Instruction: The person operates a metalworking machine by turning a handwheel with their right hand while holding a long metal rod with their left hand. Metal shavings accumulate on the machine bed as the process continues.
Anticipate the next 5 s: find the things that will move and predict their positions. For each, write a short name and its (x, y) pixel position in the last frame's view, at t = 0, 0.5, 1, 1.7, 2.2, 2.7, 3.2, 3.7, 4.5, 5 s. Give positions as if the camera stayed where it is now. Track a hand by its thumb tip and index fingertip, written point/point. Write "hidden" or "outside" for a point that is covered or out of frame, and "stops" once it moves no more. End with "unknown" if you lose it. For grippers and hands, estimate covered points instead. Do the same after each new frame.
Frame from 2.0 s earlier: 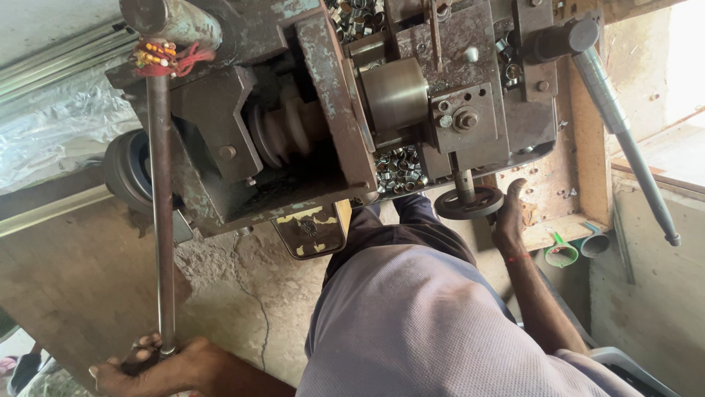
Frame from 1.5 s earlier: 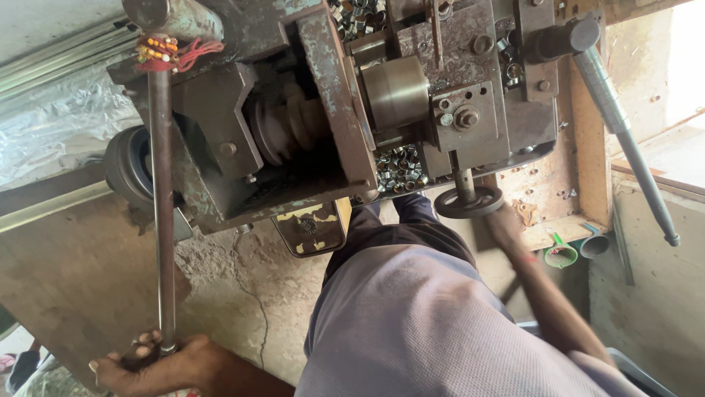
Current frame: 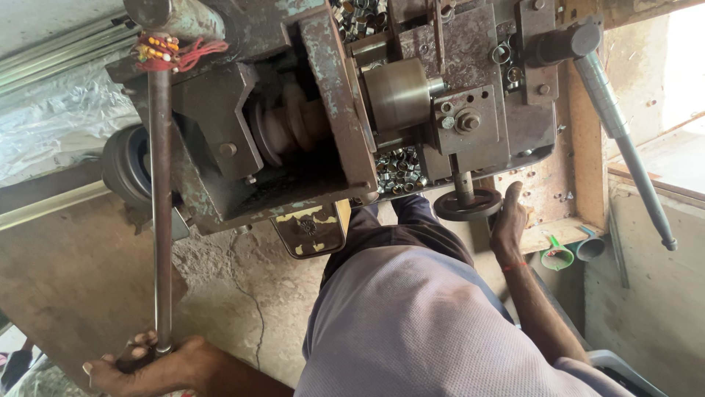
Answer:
left hand: (94, 368)/(112, 355) (116, 356)/(106, 351) (128, 354)/(99, 353) (120, 367)/(99, 367) (91, 365)/(103, 354) (95, 368)/(112, 356) (91, 366)/(112, 359) (148, 351)/(121, 350) (97, 366)/(114, 358) (100, 365)/(112, 355)
right hand: (522, 183)/(486, 194) (511, 189)/(480, 201) (485, 214)/(473, 211) (479, 215)/(474, 208) (517, 192)/(484, 196) (526, 181)/(482, 192) (450, 205)/(449, 211) (461, 206)/(456, 200) (494, 200)/(476, 208) (526, 180)/(486, 191)

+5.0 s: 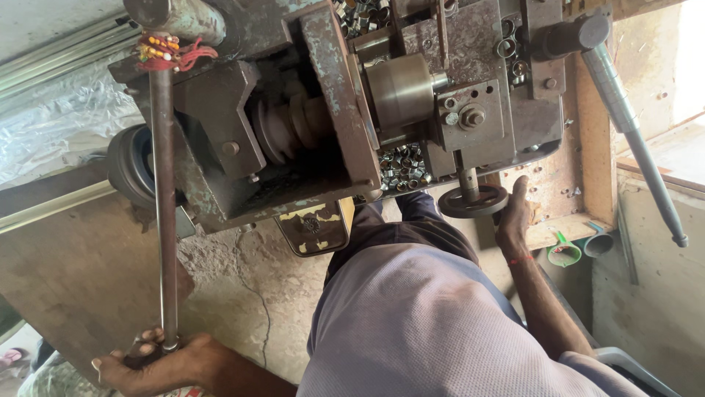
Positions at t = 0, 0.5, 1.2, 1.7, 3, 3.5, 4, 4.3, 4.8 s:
left hand: (102, 364)/(114, 354) (102, 361)/(120, 354) (110, 364)/(122, 347) (97, 362)/(120, 353) (104, 362)/(128, 356) (124, 358)/(124, 352) (108, 368)/(118, 349) (124, 353)/(121, 348) (104, 360)/(128, 354)
right hand: (528, 179)/(488, 190) (451, 210)/(444, 217) (467, 204)/(461, 200) (456, 212)/(448, 213) (454, 211)/(451, 223) (459, 219)/(452, 207) (486, 218)/(478, 212) (467, 219)/(460, 220) (532, 181)/(491, 193)

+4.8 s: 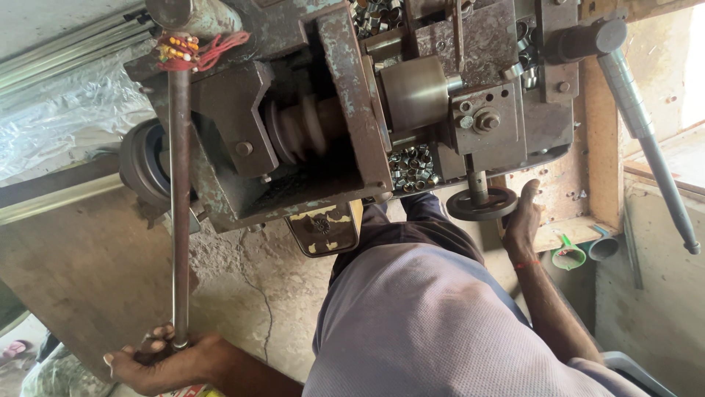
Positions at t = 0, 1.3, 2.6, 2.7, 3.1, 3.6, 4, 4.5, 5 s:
left hand: (110, 360)/(134, 354) (145, 345)/(129, 355) (110, 363)/(133, 354) (109, 364)/(133, 355) (110, 365)/(129, 352) (129, 368)/(137, 348) (143, 354)/(125, 347) (111, 363)/(128, 351) (110, 363)/(131, 354)
right hand: (539, 182)/(497, 193) (469, 212)/(464, 209) (537, 180)/(492, 191) (535, 181)/(490, 192) (460, 205)/(459, 210) (472, 204)/(471, 201) (492, 215)/(488, 202) (533, 190)/(496, 195) (540, 181)/(497, 192)

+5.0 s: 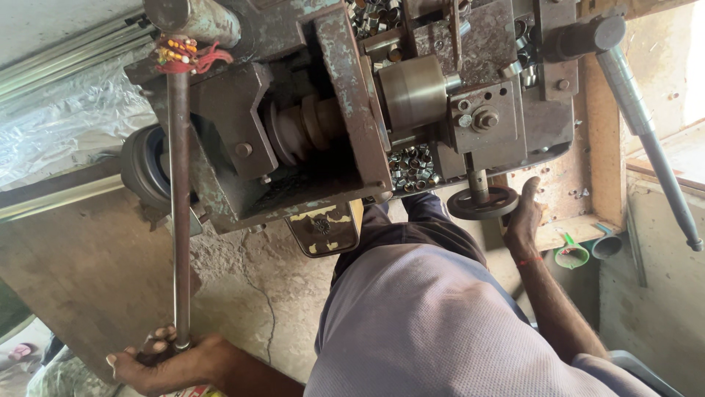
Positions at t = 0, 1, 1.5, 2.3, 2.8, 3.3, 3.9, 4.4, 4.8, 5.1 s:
right hand: (540, 179)/(497, 191) (452, 218)/(455, 225) (486, 219)/(483, 207) (540, 179)/(498, 191) (533, 181)/(492, 194) (506, 213)/(496, 204) (461, 215)/(457, 219) (489, 206)/(475, 212) (539, 180)/(497, 191) (537, 179)/(494, 190)

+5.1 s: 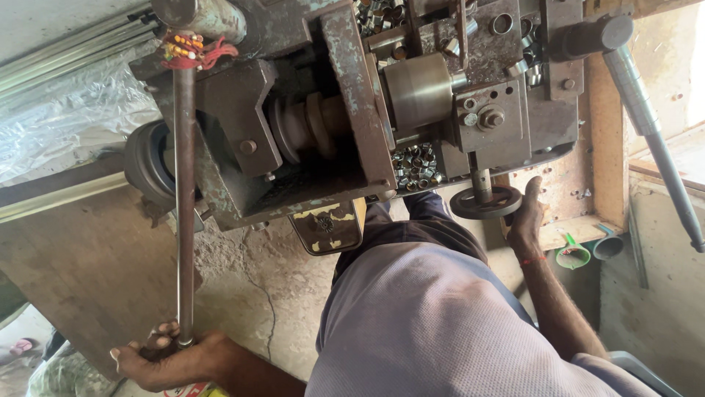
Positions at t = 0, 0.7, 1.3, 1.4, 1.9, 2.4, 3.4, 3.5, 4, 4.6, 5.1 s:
left hand: (112, 359)/(137, 349) (115, 358)/(130, 345) (116, 362)/(138, 350) (114, 360)/(137, 350) (111, 358)/(135, 350) (114, 357)/(137, 348) (130, 357)/(146, 346) (126, 357)/(145, 348) (110, 356)/(132, 351) stops
right hand: (541, 180)/(498, 191) (503, 213)/(494, 210) (462, 218)/(457, 223) (490, 217)/(481, 217) (527, 190)/(496, 197) (542, 178)/(497, 189) (471, 207)/(467, 199) (476, 208)/(472, 202) (469, 211)/(469, 207) (542, 181)/(501, 194) (538, 182)/(498, 192)

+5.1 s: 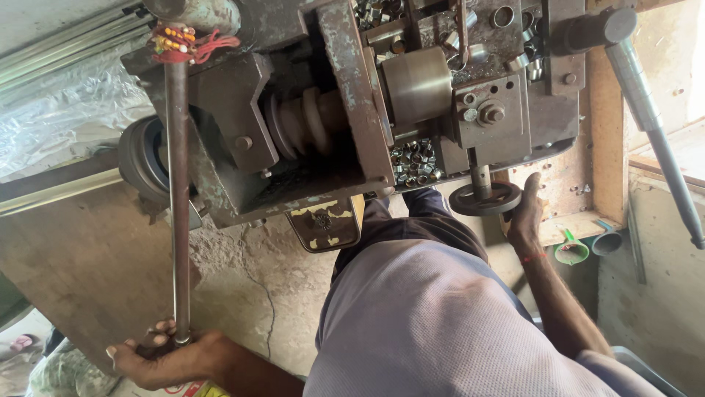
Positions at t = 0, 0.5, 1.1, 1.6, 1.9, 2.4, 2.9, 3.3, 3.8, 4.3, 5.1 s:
right hand: (540, 179)/(498, 188) (495, 205)/(488, 203) (462, 214)/(456, 205) (482, 207)/(472, 211) (541, 178)/(497, 185) (500, 200)/(484, 205) (479, 225)/(474, 228) (464, 208)/(458, 205) (472, 212)/(464, 216) (544, 178)/(497, 186) (471, 214)/(465, 215)

